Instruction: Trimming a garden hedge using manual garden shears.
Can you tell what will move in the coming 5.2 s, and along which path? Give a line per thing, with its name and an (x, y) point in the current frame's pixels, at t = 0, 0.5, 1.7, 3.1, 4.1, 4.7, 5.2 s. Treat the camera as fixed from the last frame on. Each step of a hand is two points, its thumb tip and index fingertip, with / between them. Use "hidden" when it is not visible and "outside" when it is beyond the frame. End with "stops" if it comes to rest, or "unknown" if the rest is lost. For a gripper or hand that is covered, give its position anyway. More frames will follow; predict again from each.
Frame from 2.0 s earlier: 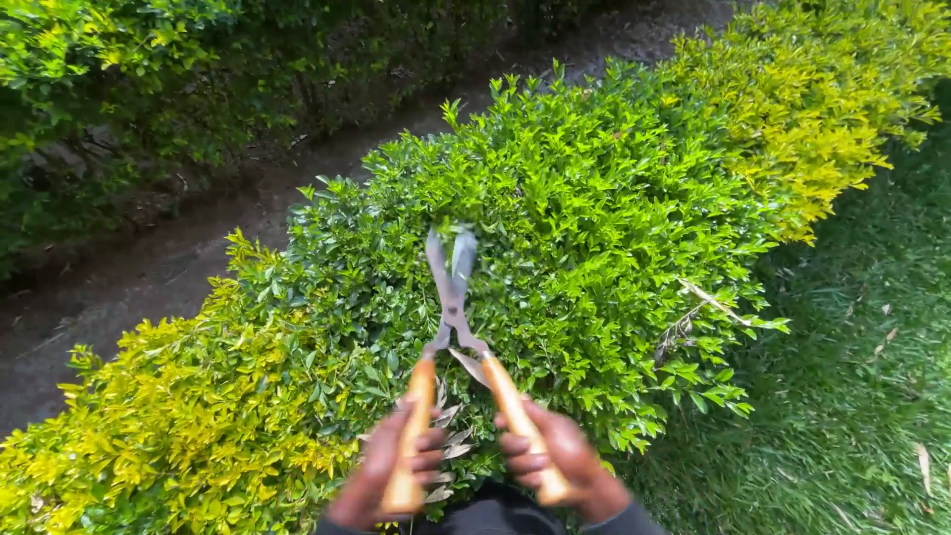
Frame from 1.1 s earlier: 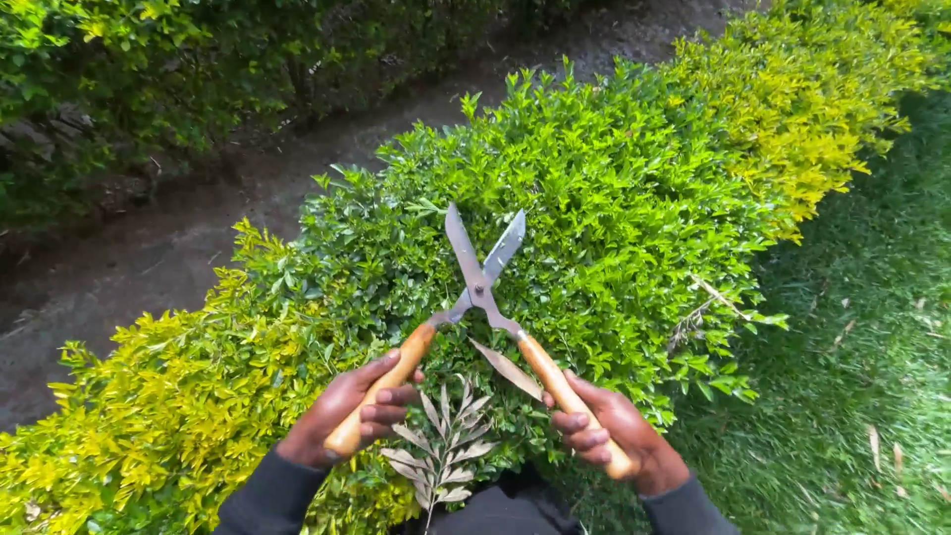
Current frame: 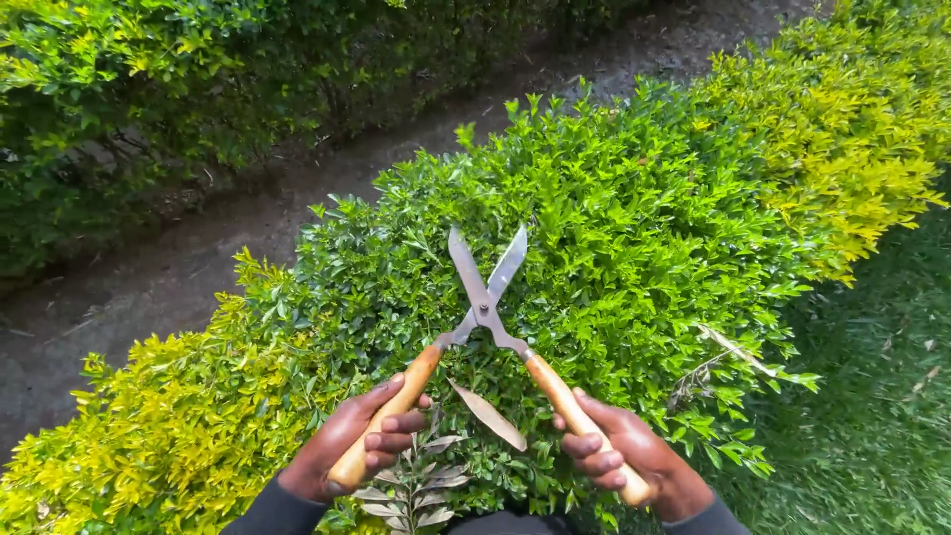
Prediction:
wooden-handled hedge shears: (484, 315) (470, 299) (503, 268) (447, 234) (498, 191) (486, 197) (463, 235)
left hand: (402, 380)/(425, 401) (382, 366)/(405, 386) (427, 324)/(440, 342) (395, 313)/(416, 318) (438, 240)/(455, 252) (411, 241)/(429, 255) (394, 298)/(408, 311)
right hand: (577, 397)/(563, 425) (567, 374)/(554, 401) (630, 330)/(597, 326) (551, 292)/(523, 267) (591, 254)/(561, 234) (591, 246)/(557, 231) (574, 280)/(539, 265)

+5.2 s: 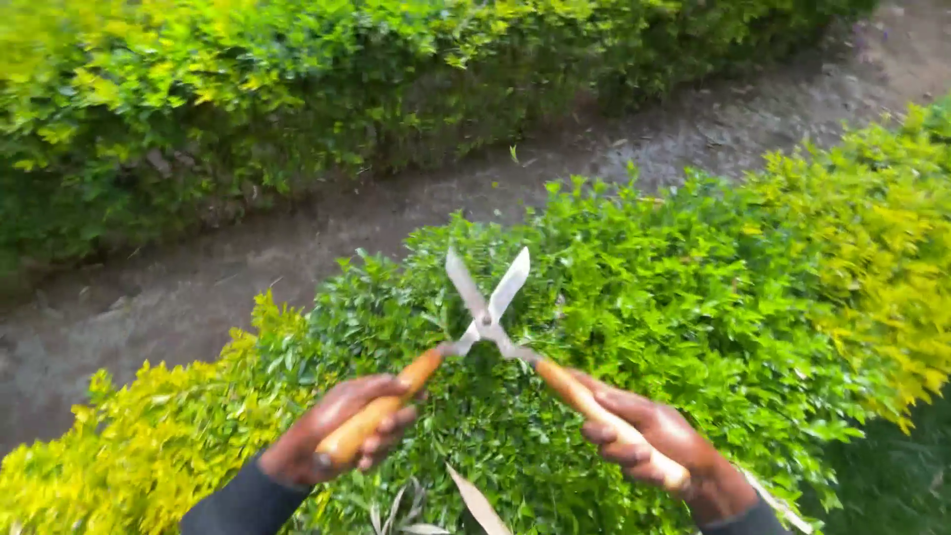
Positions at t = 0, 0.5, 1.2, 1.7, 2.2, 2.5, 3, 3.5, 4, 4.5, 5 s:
wooden-handled hedge shears: (487, 325) (389, 349) (361, 373) (429, 472) outside outside outside outside outside outside outside
dried pale sprig with many leaves: (404, 516) (404, 516) (404, 516) (404, 516) (404, 516) outside outside hidden hidden hidden hidden
left hand: (404, 385)/(417, 401) (334, 450)/(359, 447) (271, 455)/(299, 455) outside outside outside/(455, 534) outside outside/(383, 529) outside outside outside
right hand: (599, 395)/(562, 366) (505, 413)/(479, 384) (449, 437)/(428, 405) outside outside outside outside outside outside outside outside

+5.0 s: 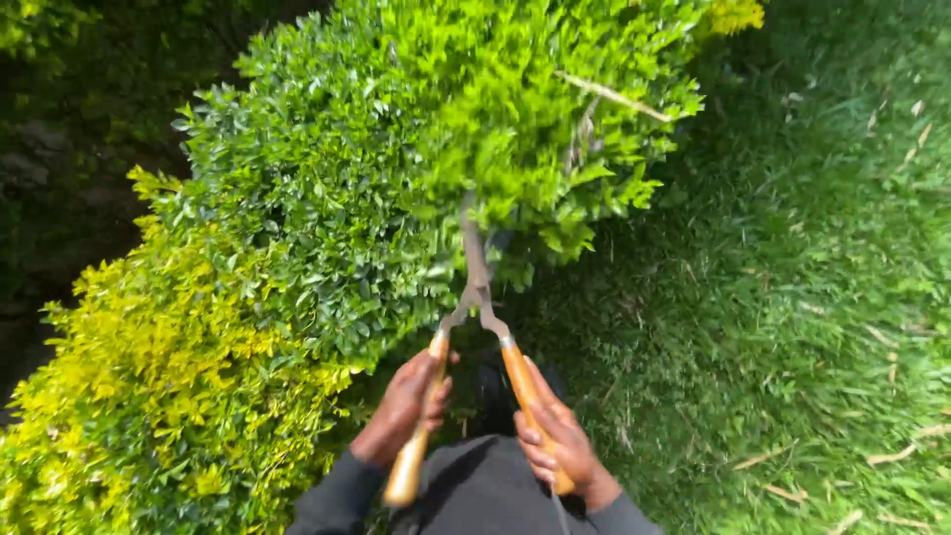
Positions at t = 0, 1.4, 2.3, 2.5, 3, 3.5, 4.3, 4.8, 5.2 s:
wooden-handled hedge shears: (477, 290) (496, 349) (491, 289) (498, 284) (505, 284) (479, 293) (469, 278) (451, 262) (453, 283)
left hand: (436, 353)/(456, 358) (397, 416)/(421, 432) (451, 375)/(467, 395) (434, 371)/(446, 394) (472, 370)/(485, 390) (422, 391)/(437, 413) (423, 371)/(440, 388) (422, 353)/(445, 369) (384, 370)/(407, 384)
right hand: (533, 405)/(527, 359) (593, 432)/(575, 392) (535, 393)/(531, 354) (560, 395)/(551, 354) (539, 385)/(541, 349) (549, 397)/(543, 359) (543, 378)/(535, 339) (532, 352)/(522, 322) (556, 365)/(540, 330)

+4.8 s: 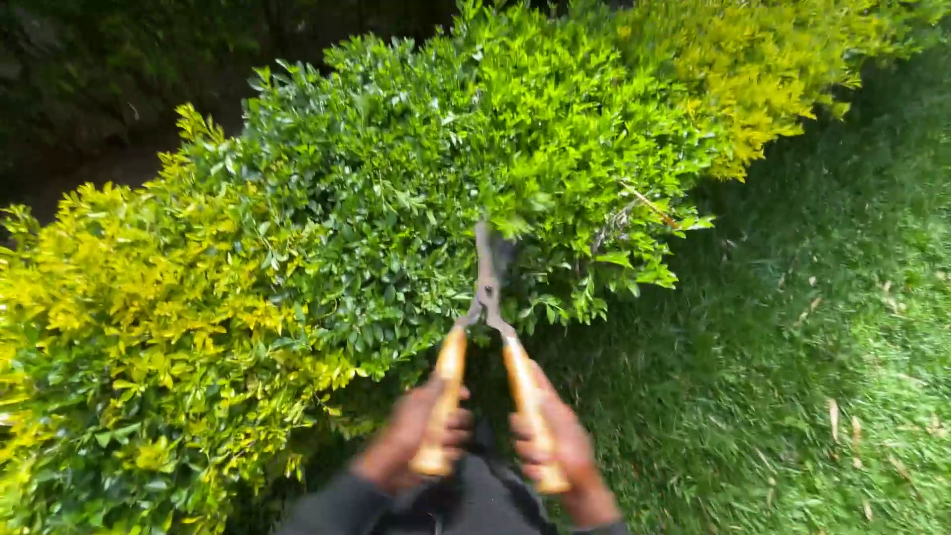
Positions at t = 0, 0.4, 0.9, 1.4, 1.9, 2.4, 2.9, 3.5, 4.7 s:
wooden-handled hedge shears: (489, 293) (489, 312) (481, 297) (484, 262) (488, 246) (498, 261) (517, 275) (572, 286) (582, 353)
left hand: (438, 371)/(454, 391) (403, 377)/(419, 396) (390, 366)/(412, 387) (403, 345)/(427, 361) (426, 325)/(449, 342) (446, 330)/(464, 345) (462, 334)/(476, 350) (483, 332)/(495, 352) (508, 361)/(507, 380)
right hand: (547, 394)/(535, 365) (569, 411)/(552, 377) (563, 404)/(546, 368) (550, 378)/(536, 340) (535, 362)/(528, 325) (528, 367)/(526, 331) (551, 379)/(545, 343) (620, 401)/(608, 364) (634, 450)/(611, 416)

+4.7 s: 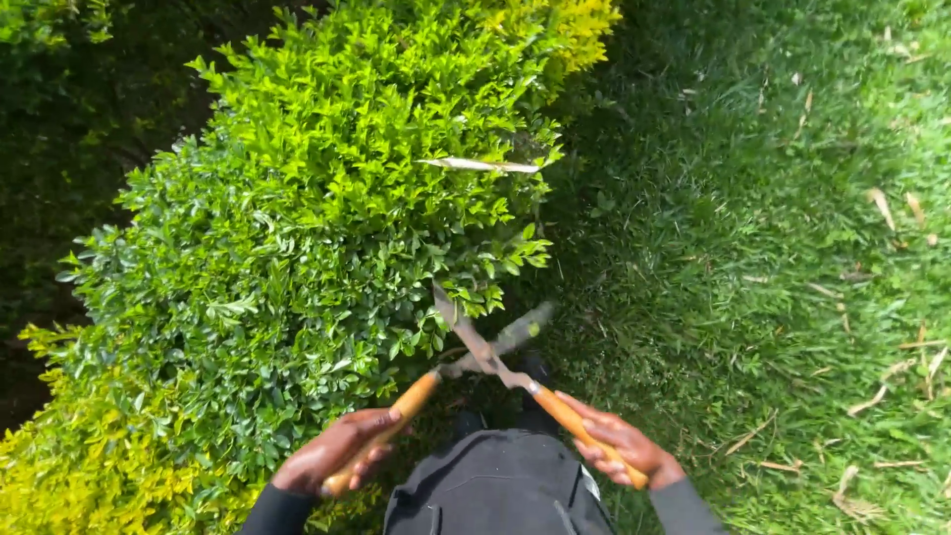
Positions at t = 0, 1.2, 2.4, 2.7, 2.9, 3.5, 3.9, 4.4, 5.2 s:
wooden-handled hedge shears: (486, 358) (489, 379) (449, 321) (441, 363) (449, 377) (405, 380) (431, 379) (435, 335) (402, 380)
left hand: (397, 417)/(409, 434) (402, 445)/(401, 461) (397, 428)/(397, 433) (371, 484)/(385, 477) (388, 496)/(394, 480) (398, 464)/(397, 477) (430, 485)/(388, 458) (392, 456)/(400, 444) (403, 474)/(421, 463)
right hand: (583, 426)/(560, 394) (589, 440)/(566, 413) (467, 414)/(486, 424) (515, 458)/(514, 442) (536, 447)/(535, 440) (403, 467)/(406, 462) (434, 475)/(423, 486) (499, 425)/(517, 429) (441, 445)/(450, 448)

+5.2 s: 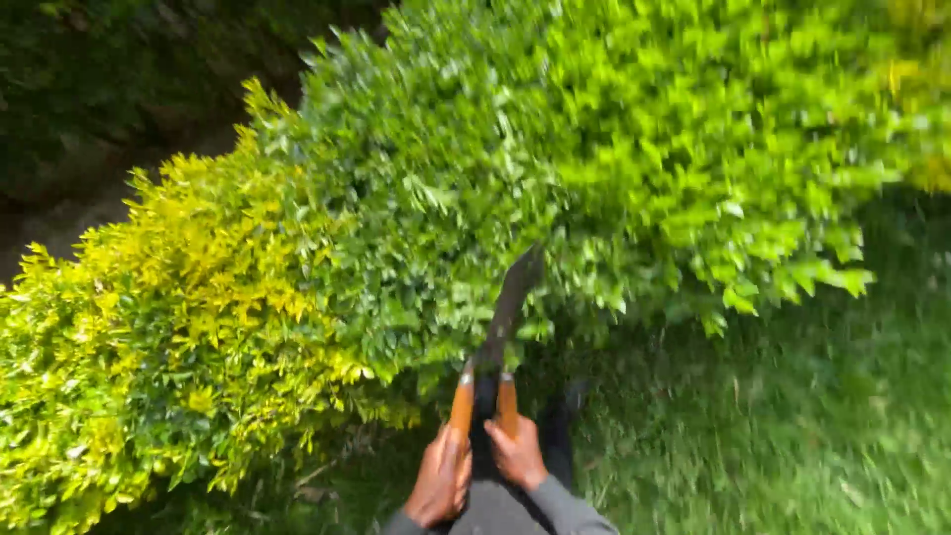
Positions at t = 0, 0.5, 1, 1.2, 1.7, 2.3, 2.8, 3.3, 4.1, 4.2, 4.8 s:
wooden-handled hedge shears: (498, 336) (483, 338) (494, 326) (495, 323) (596, 362) (643, 286) (663, 332) (640, 287) (622, 298) (612, 271) (610, 299)
left hand: (455, 422)/(470, 420) (451, 429)/(469, 445) (464, 417)/(491, 439) (479, 417)/(504, 438) (497, 427)/(498, 446) (614, 398)/(624, 414) (563, 417)/(582, 445) (610, 390)/(632, 414) (572, 389)/(589, 412) (595, 378)/(612, 399) (531, 383)/(553, 409)
right hand: (489, 412)/(494, 419) (529, 418)/(543, 424) (490, 415)/(503, 431) (524, 418)/(535, 428) (683, 475)/(682, 468) (685, 407)/(669, 436) (773, 438)/(767, 480) (702, 396)/(681, 431) (704, 391)/(697, 425) (673, 378)/(663, 411) (712, 377)/(710, 416)

